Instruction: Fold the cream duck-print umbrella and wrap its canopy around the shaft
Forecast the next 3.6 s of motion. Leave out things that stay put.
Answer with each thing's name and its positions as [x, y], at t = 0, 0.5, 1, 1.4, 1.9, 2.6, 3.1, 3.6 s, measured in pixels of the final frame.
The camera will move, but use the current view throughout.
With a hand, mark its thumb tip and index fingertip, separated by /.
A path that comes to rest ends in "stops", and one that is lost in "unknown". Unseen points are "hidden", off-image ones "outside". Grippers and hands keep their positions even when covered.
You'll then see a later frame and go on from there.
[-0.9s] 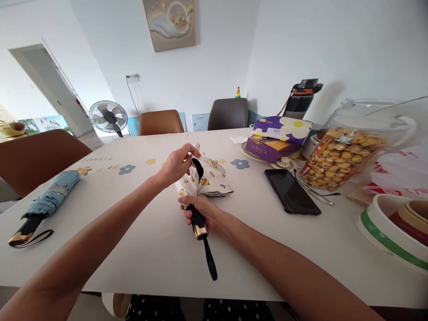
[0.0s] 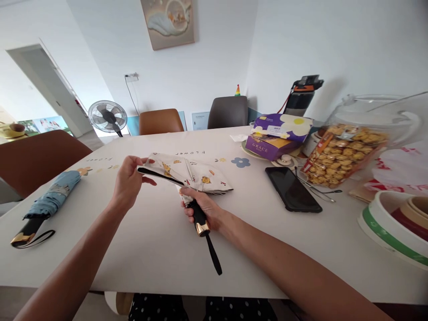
cream duck-print umbrella: [189, 184] [188, 184] [186, 184] [187, 185] [186, 188] [181, 194] [180, 197] [178, 200]
left hand: [147, 169]/[142, 164] [147, 192]/[144, 173] [133, 187]/[126, 189] [128, 184]/[120, 187] [131, 202]/[127, 203] [170, 178]/[170, 161] unknown
right hand: [181, 190]/[184, 197] [193, 181]/[184, 195] [185, 182]/[186, 196] [187, 184]/[185, 197] [181, 194]/[186, 198] [176, 206]/[181, 214] [176, 215]/[181, 227] [171, 215]/[177, 221]

